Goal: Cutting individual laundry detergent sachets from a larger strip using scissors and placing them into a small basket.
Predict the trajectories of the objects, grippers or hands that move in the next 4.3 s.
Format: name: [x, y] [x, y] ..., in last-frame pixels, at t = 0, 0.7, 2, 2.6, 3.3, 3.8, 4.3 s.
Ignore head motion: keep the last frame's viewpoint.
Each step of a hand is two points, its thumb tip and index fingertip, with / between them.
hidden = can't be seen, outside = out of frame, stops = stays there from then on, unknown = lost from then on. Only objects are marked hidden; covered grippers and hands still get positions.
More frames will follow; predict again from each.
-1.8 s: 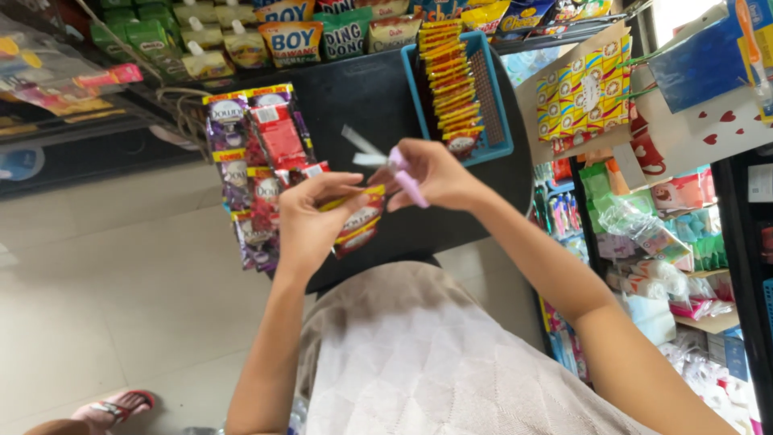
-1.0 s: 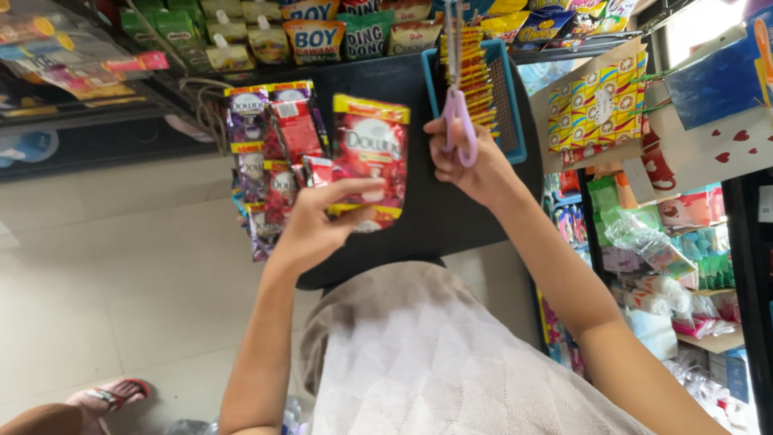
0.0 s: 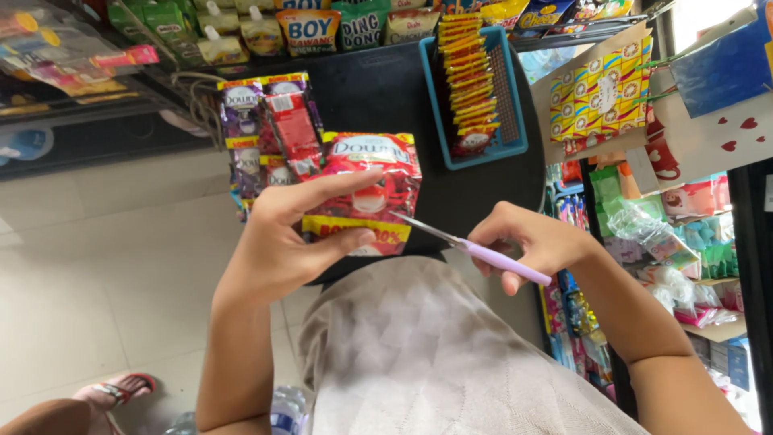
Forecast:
purple-handled scissors: [465, 245] [459, 245] [447, 249] [440, 251] [447, 254] [440, 252] [479, 240]
red Downy sachet strip: [344, 232] [350, 239] [356, 247] [367, 250] [380, 256] [380, 256] [352, 232]
red Downy sachet: [370, 176] [380, 188] [387, 195] [404, 199] [419, 204] [415, 208] [382, 175]
left hand: [366, 234]/[372, 171] [371, 245]/[386, 182] [381, 257]/[395, 195] [394, 261]/[413, 203] [410, 271]/[433, 212] [410, 267]/[428, 200] [379, 235]/[384, 179]
right hand: [513, 297]/[495, 272] [498, 297]/[500, 268] [477, 292]/[498, 268] [470, 291]/[496, 262] [472, 293]/[490, 259] [465, 291]/[480, 262] [492, 284]/[468, 268]

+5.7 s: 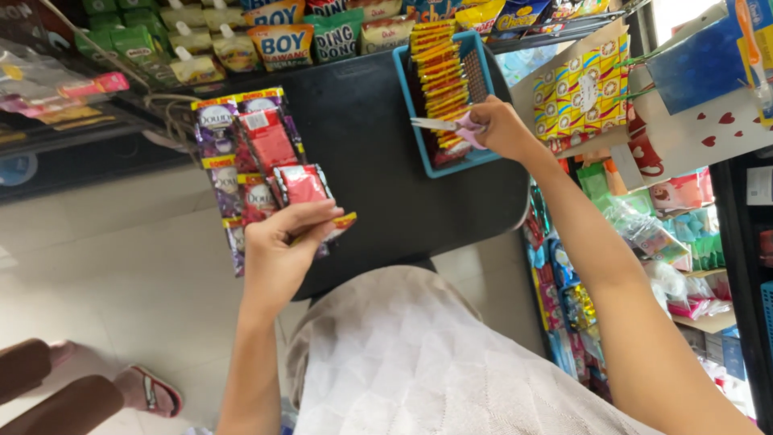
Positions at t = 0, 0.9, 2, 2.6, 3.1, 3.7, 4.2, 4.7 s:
purple-handled scissors: [459, 126] [460, 111] [420, 110] [436, 217] [430, 242] [432, 242] [426, 240] [423, 244]
red Downy sachet strip: [302, 187] [301, 184] [293, 204] [306, 230] [321, 242] [329, 250] [328, 252] [333, 258]
red Downy sachet: [452, 143] [453, 147] [446, 172] stops
red Downy sachet: [336, 226] [333, 215] [363, 169] [298, 142] [343, 158] [356, 174] [354, 168] [362, 172]
left hand: [329, 222]/[330, 207] [326, 213]/[323, 201] [358, 239]/[353, 188] [325, 217]/[309, 165] [350, 241]/[347, 183] [364, 251]/[366, 194] [353, 257]/[365, 195] [364, 264]/[373, 200]
right hand: [467, 133]/[478, 129] [447, 136]/[457, 126] [401, 148]/[418, 140] [445, 255]/[443, 246] [470, 287]/[473, 269] [466, 283]/[477, 259] [457, 276]/[481, 256] [454, 279]/[477, 257]

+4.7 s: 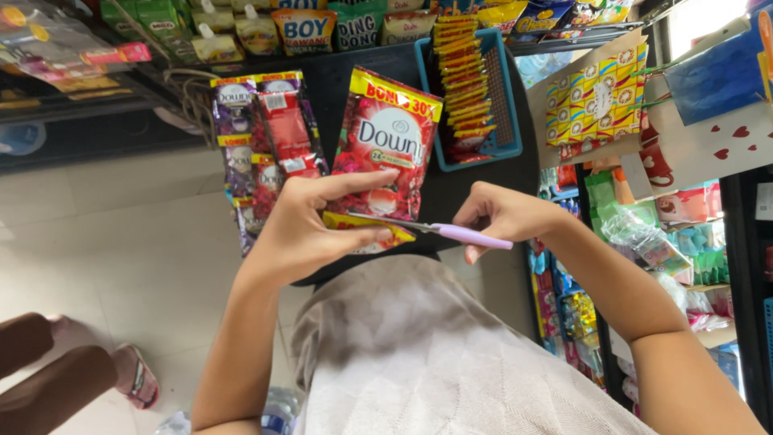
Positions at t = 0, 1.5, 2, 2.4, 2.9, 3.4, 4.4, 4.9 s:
purple-handled scissors: [435, 228] [430, 237] [433, 240] [457, 205] [496, 82] [490, 108] [488, 127] [497, 141]
red Downy sachet strip: [350, 230] [310, 191] [309, 191] [308, 174] [325, 185] [325, 173] stops
red Downy sachet: [385, 145] [413, 158] [415, 161] [373, 152] [439, 185] [469, 132] [468, 141] [469, 143]
red Downy sachet: hidden hidden hidden hidden hidden [367, 208] [350, 207] [349, 207]
left hand: [380, 238]/[393, 174] [407, 248]/[418, 193] [410, 250]/[422, 194] [377, 219]/[386, 173] [421, 235]/[447, 202] [377, 204]/[369, 126] [356, 204]/[339, 137] [355, 205]/[337, 141]
right hand: [465, 263]/[488, 245] [454, 270]/[465, 250] [445, 269]/[406, 230] [473, 258]/[478, 235] [461, 155]/[471, 122] [500, 120]/[500, 108] [487, 140]/[490, 130] [488, 160]/[494, 145]

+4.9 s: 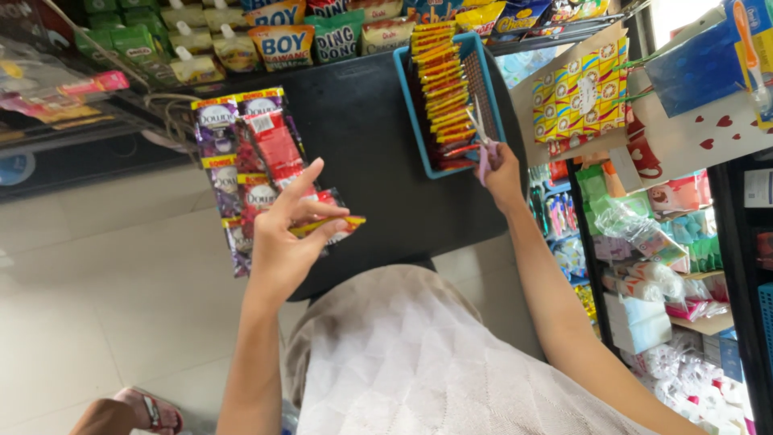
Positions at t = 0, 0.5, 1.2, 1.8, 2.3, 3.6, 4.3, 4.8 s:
purple-handled scissors: [484, 143] [470, 135] [383, 169] [429, 117] [404, 229] [460, 263] [447, 251] [446, 251]
red Downy sachet strip: [312, 199] [307, 200] [330, 202] [323, 211] [325, 226] [341, 260] [349, 259] [350, 259]
red Downy sachet: [336, 226] [334, 225] [339, 199] [365, 169] [324, 181] [357, 214] [367, 215] [371, 218]
left hand: [342, 223]/[318, 161] [340, 221]/[319, 164] [347, 203]/[315, 137] [365, 237]/[381, 214] [328, 210]/[319, 178] [359, 255]/[345, 201] [366, 255]/[361, 202] [369, 254]/[363, 195]
right hand: [477, 163]/[482, 147] [465, 154]/[476, 145] [362, 193]/[378, 180] [431, 148]/[421, 155] [409, 263]/[403, 253] [494, 318]/[483, 285] [473, 299]/[482, 265] [473, 296]/[481, 271]

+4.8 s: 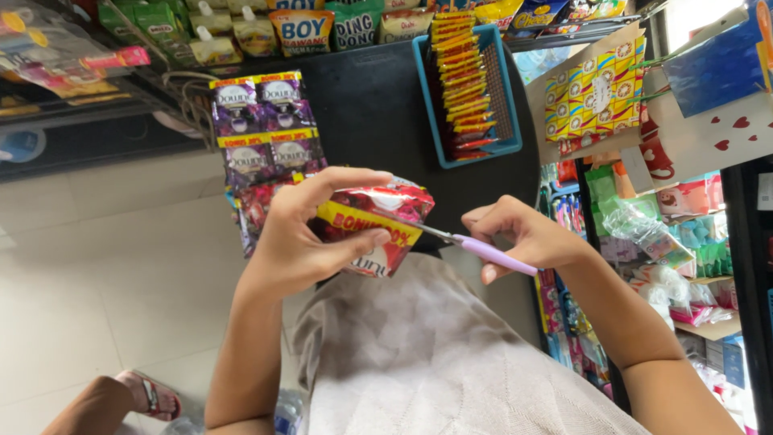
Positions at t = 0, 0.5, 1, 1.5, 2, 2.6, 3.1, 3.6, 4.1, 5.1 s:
purple-handled scissors: [459, 240] [454, 245] [448, 246] [449, 251] [446, 250] [438, 252] [438, 254] [429, 249] [423, 250] [445, 142]
red Downy sachet strip: [366, 239] [378, 250] [377, 252] [386, 259] [385, 260] [387, 263] [390, 267] [386, 266] [387, 269] [351, 199]
red Downy sachet: [389, 199] [403, 206] [401, 204] [411, 212] [406, 211] [411, 213] [416, 220] [409, 219] [413, 221] [413, 215]
left hand: [384, 236]/[382, 176] [391, 243]/[397, 208] [386, 247]/[396, 207] [397, 252]/[409, 214] [393, 251]/[406, 214] [399, 255]/[412, 219] [405, 259]/[418, 221] [403, 257]/[413, 220] [403, 261]/[412, 222] [391, 257]/[418, 243]
right hand: [484, 285]/[493, 262] [487, 293]/[492, 272] [480, 291]/[486, 271] [477, 301]/[478, 277] [466, 296]/[483, 269] [458, 295]/[435, 268] [455, 293]/[445, 268] [451, 290]/[437, 265] [445, 285]/[441, 235] [423, 194]/[413, 181]

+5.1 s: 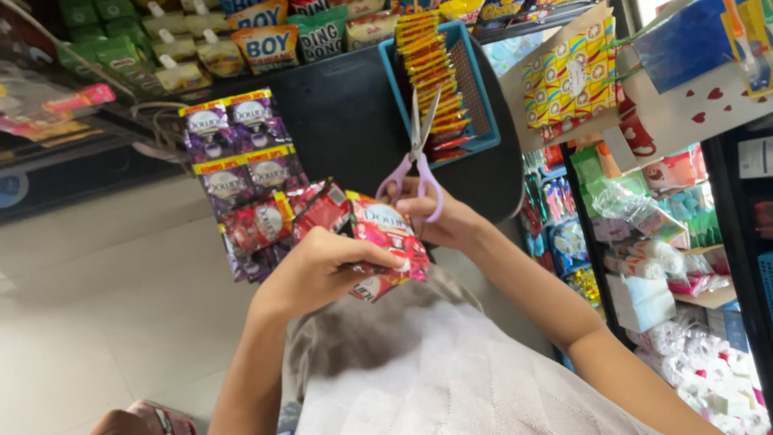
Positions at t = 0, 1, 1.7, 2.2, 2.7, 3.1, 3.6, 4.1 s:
purple-handled scissors: [417, 152] [461, 106] [440, 131] [438, 129] [398, 167] [390, 157] [449, 76] [460, 119]
red Downy sachet strip: [326, 224] [327, 226] [324, 224] [320, 226] [331, 227] [342, 227] [360, 196] [333, 183]
red Downy sachet: [389, 233] [448, 131] [445, 140] [446, 142] [447, 150] stops
left hand: [373, 276]/[398, 261] [336, 215]/[322, 169] [331, 215]/[312, 169] [325, 216]/[302, 170] [342, 204]/[333, 201] [351, 199]/[342, 195] [363, 230]/[319, 151] [343, 231]/[336, 184]
right hand: [401, 207]/[391, 194] [473, 113]/[470, 98] [458, 134]/[458, 120] [445, 133]/[453, 129] [415, 209]/[400, 185] [372, 216]/[373, 195] [402, 142]/[415, 125] [463, 163]/[447, 169]

